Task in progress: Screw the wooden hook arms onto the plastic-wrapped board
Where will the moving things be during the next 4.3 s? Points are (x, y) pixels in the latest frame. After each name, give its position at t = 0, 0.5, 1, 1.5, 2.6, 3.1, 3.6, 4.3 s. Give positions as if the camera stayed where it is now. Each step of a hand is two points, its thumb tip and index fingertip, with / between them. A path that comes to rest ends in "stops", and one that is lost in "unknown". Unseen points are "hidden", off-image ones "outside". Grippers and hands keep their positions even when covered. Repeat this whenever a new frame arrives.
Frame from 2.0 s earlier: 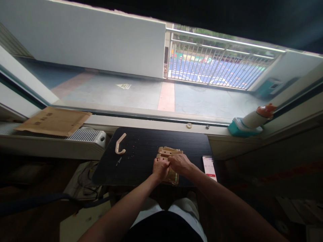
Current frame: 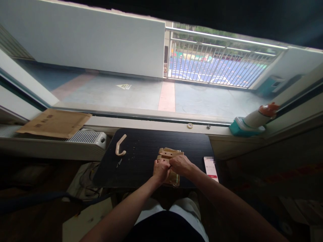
dark-handled screwdriver: hidden (174, 165) (184, 177) (188, 169) (173, 173) (172, 174) (175, 177) (180, 170)
left hand: (169, 168)/(170, 170) (169, 169)/(171, 170) (146, 159)/(152, 163) (163, 174)/(161, 170) (159, 174)/(160, 172) (159, 174)/(159, 173) (159, 174)/(158, 170) (166, 168)/(169, 171)
right hand: (173, 165)/(172, 167) (177, 165)/(177, 166) (186, 180)/(186, 179) (188, 172)/(188, 172) (176, 179)/(176, 182) (175, 179)/(175, 182) (177, 181)/(177, 183) (184, 173)/(180, 171)

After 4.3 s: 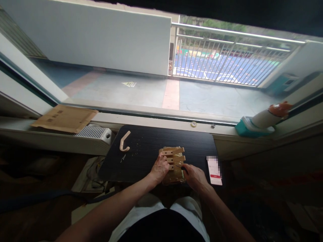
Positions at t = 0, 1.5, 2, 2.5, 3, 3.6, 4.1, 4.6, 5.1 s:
left hand: (168, 166)/(171, 169) (171, 170)/(172, 169) (173, 168)/(174, 169) stops
right hand: (186, 171)/(182, 169) (182, 168)/(180, 170) (181, 168)/(178, 169) (175, 166)/(175, 168) (177, 164)/(175, 167) (175, 164)/(174, 167) (176, 163)/(175, 166) (178, 164)/(178, 168) (176, 165)/(175, 168)

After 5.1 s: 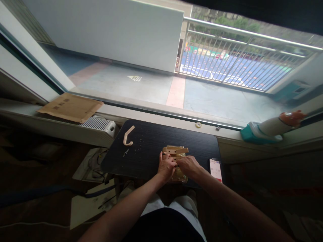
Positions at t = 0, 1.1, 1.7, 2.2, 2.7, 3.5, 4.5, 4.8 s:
left hand: (176, 167)/(177, 167) (176, 167)/(177, 168) (176, 167)/(177, 168) (173, 172)/(176, 171) (174, 181)/(177, 171) stops

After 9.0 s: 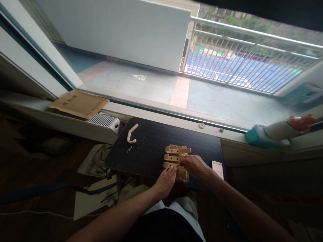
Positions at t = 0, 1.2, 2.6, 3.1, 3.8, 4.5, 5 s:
dark-handled screwdriver: hidden hidden (183, 170) (183, 170) (183, 170) (188, 163) (184, 162)
right hand: (186, 164)/(184, 167) (185, 163)/(184, 165) (184, 177)/(183, 178) (184, 178)/(182, 179) (185, 177)/(184, 179) (187, 166)/(186, 166) (187, 165)/(185, 166)

